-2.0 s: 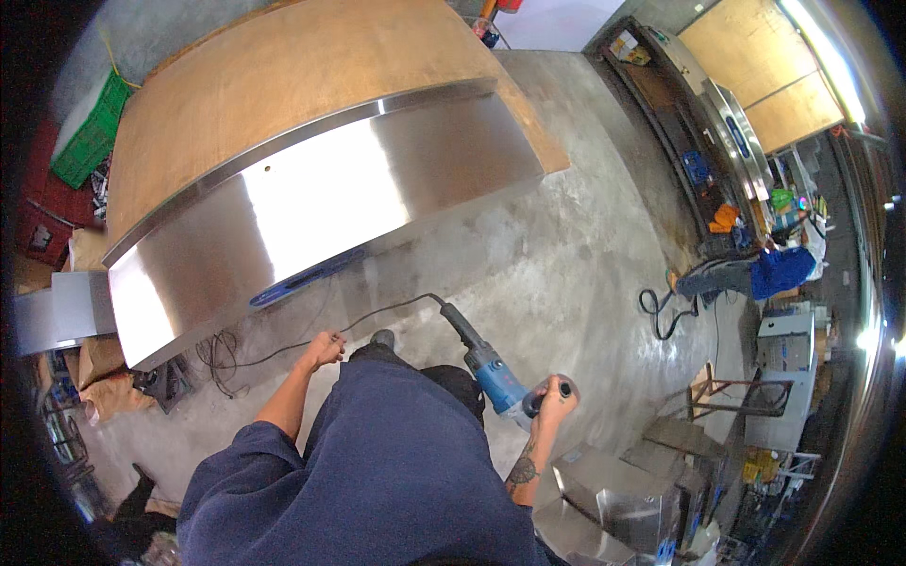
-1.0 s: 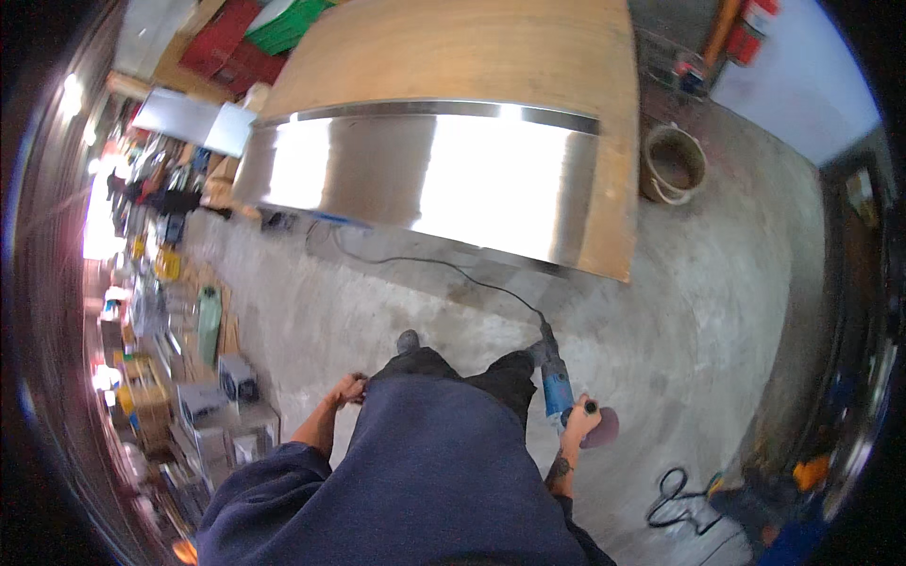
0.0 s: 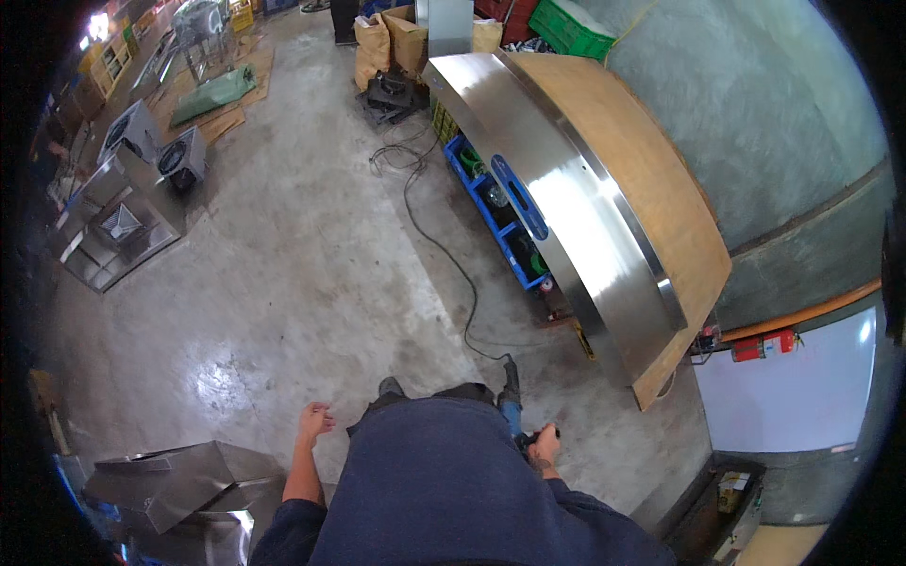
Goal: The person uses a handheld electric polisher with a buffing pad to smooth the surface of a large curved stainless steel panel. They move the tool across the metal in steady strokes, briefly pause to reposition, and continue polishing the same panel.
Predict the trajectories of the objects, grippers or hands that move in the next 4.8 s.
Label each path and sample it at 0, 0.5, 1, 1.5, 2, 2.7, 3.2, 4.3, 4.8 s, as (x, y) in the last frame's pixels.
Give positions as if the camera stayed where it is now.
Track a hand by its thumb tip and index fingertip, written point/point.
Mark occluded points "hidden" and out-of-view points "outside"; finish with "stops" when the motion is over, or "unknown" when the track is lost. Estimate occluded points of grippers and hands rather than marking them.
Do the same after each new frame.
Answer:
blue electric polisher with buffing drum: (511, 412) (463, 357) (445, 288) (444, 240) (429, 208) (413, 171) (417, 233) (382, 384) (429, 466)
left hand: (323, 408)/(327, 406) (301, 408)/(302, 405) (297, 300)/(300, 301) (303, 207)/(307, 210) (322, 155)/(319, 161) (423, 157)/(431, 142) (346, 101)/(356, 99) (249, 2)/outside unknown
right hand: (550, 425)/(543, 430) (505, 360)/(498, 367) (481, 287)/(478, 305) (483, 249)/(477, 262) (465, 224)/(456, 230) (462, 188)/(444, 192) (503, 253)/(482, 271) (461, 449)/(438, 464) (498, 537)/(480, 543)

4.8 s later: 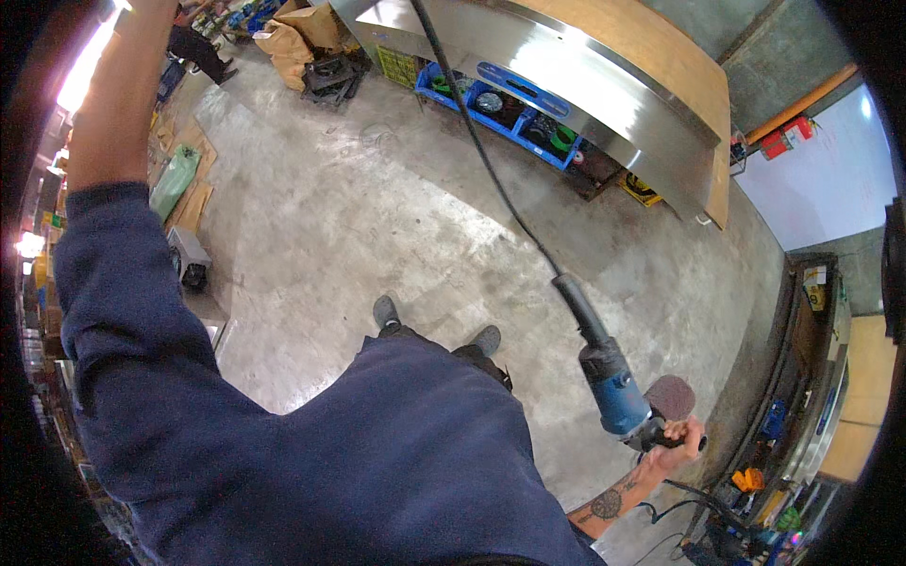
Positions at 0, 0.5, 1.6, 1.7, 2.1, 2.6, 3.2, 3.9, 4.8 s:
blue electric polisher with buffing drum: (614, 392) (618, 395) (608, 376) (609, 370) (558, 312) (496, 240) (502, 228) (459, 153) (355, 17)
right hand: (698, 420)/(687, 432) (689, 421)/(679, 435) (685, 399)/(673, 411) (688, 395)/(675, 408) (647, 346)/(635, 355) (565, 261)/(554, 267) (564, 258)/(551, 263) (514, 168)/(501, 179) outside

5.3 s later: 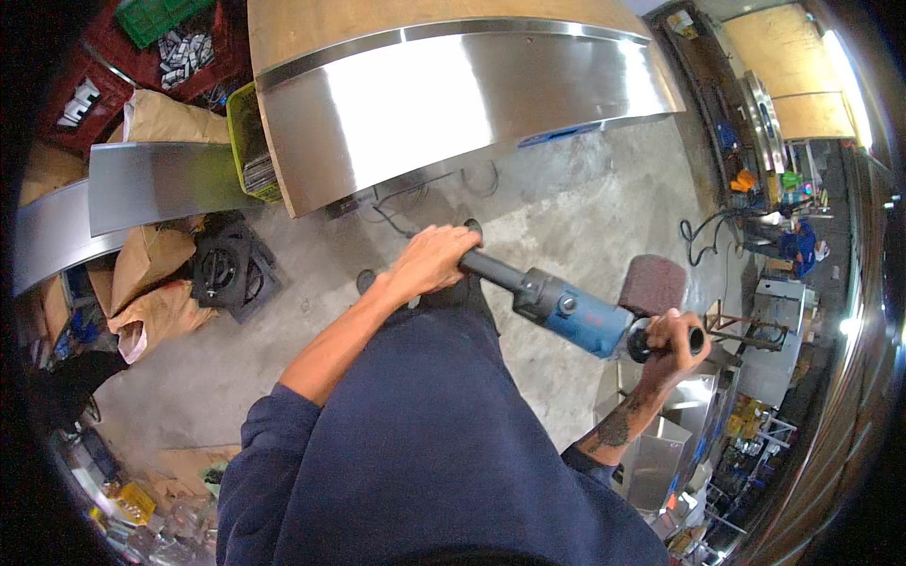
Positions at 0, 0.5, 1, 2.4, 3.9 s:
blue electric polisher with buffing drum: (573, 311) (660, 299) (685, 299) (656, 297) (517, 204)
left hand: (459, 271)/(476, 247) (492, 228)/(483, 224) (602, 262)/(592, 268) (534, 273)/(526, 244) (475, 247)/(465, 232)
right hand: (678, 311)/(671, 334) (742, 310)/(737, 322) (725, 329)/(721, 337) (715, 286)/(710, 301) (598, 109)/(621, 133)

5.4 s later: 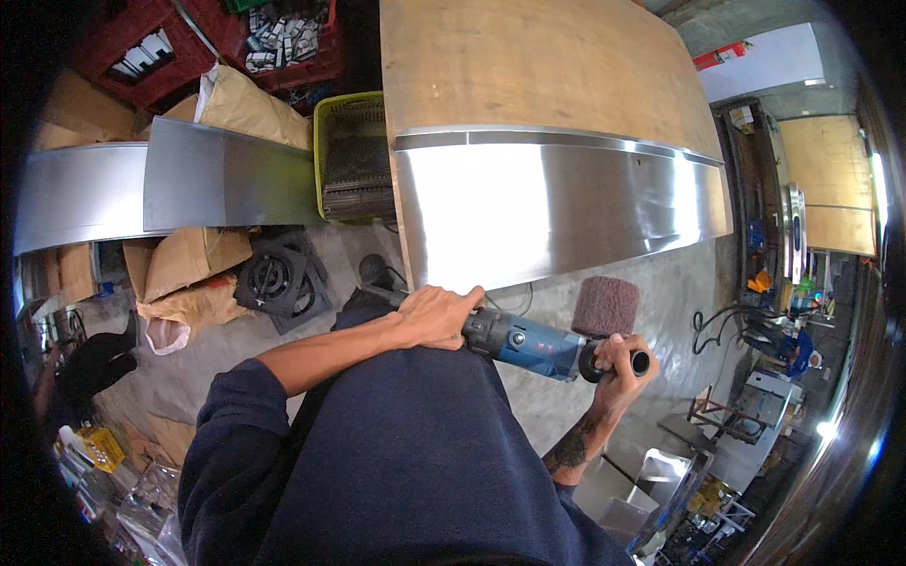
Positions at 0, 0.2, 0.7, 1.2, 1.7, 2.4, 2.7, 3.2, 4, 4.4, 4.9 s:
blue electric polisher with buffing drum: (527, 344) (542, 338) (564, 333) (574, 333) (568, 333) (492, 312) (419, 288) (364, 247) (359, 229) (358, 230) (376, 226)
left hand: (453, 332)/(472, 303) (467, 331)/(483, 302) (490, 322)/(498, 298) (511, 328)/(510, 300) (529, 322)/(497, 308) (445, 343)/(412, 348) (369, 346)/(350, 333) (294, 299)/(297, 276) (285, 280)/(293, 259) (286, 279)/(293, 257) (299, 274)/(304, 255)
right hand: (621, 336)/(614, 355) (632, 328)/(627, 346) (648, 325)/(642, 341) (654, 328)/(649, 343) (643, 328)/(639, 342) (560, 286)/(571, 307) (476, 239)/(494, 261) (468, 227)/(456, 262) (442, 206)/(439, 239) (442, 207)/(438, 239) (462, 206)/(457, 239)

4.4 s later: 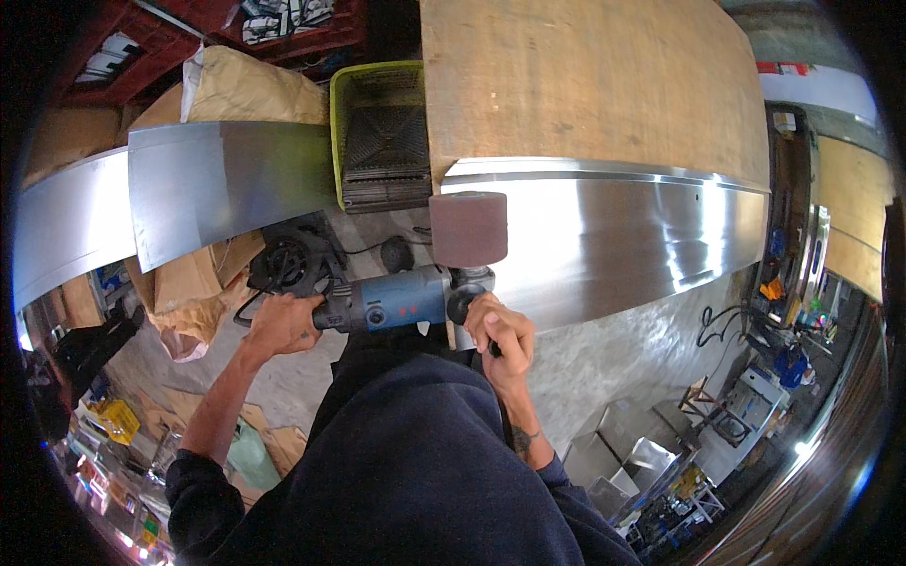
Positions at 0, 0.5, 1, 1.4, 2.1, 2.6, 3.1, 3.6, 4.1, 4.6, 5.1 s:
blue electric polisher with buffing drum: (391, 301) (410, 295) (451, 289) (500, 283) (582, 272) (623, 269) (649, 254) (673, 244) (701, 242) (723, 237) (737, 233)
left hand: (312, 333)/(316, 304) (325, 328)/(328, 301) (355, 318)/(358, 287) (401, 314)/(397, 280) (494, 300)/(485, 268) (549, 301)/(541, 274) (587, 287)/(579, 260) (617, 274)/(611, 252) (658, 270)/(647, 251) (688, 258)/(678, 241) (703, 253)/(695, 236)
right hand: (492, 315)/(483, 343) (513, 307)/(502, 336) (555, 296)/(540, 324) (594, 276)/(579, 304) (658, 260)/(642, 281) (682, 258)/(671, 277) (703, 248)/(694, 268) (720, 245)/(713, 262) (742, 243)/(736, 259) (756, 241)/(751, 255) (768, 239)/(764, 249)

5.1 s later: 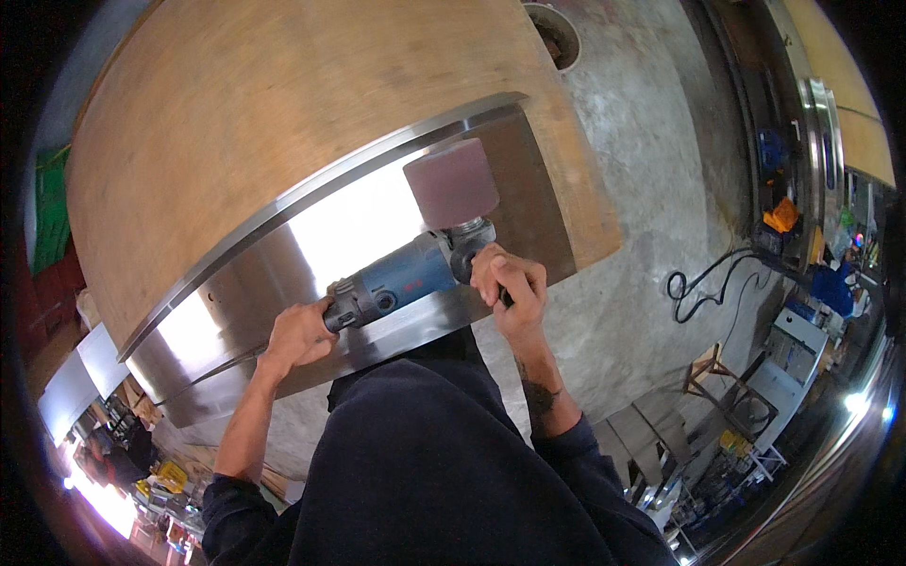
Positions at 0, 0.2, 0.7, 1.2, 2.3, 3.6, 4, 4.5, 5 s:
blue electric polisher with buffing drum: (396, 279) (417, 266) (466, 239) (498, 247) (457, 264) (421, 299) (415, 311) (407, 319) (377, 343)
left hand: (325, 341)/(325, 309) (343, 330)/(340, 301) (381, 300)/(382, 272) (411, 296)/(416, 262) (387, 307)/(391, 275) (365, 320)/(374, 297) (357, 329)/(365, 304) (347, 338)/(353, 323) (312, 362)/(326, 345)
right hand: (497, 261)/(493, 289) (530, 243)/(522, 279) (588, 217)/(576, 247) (635, 249)/(616, 275) (583, 243)/(574, 276) (530, 269)/(525, 298) (520, 281)/(519, 309) (516, 287)/(512, 317) (504, 313)/(499, 344)

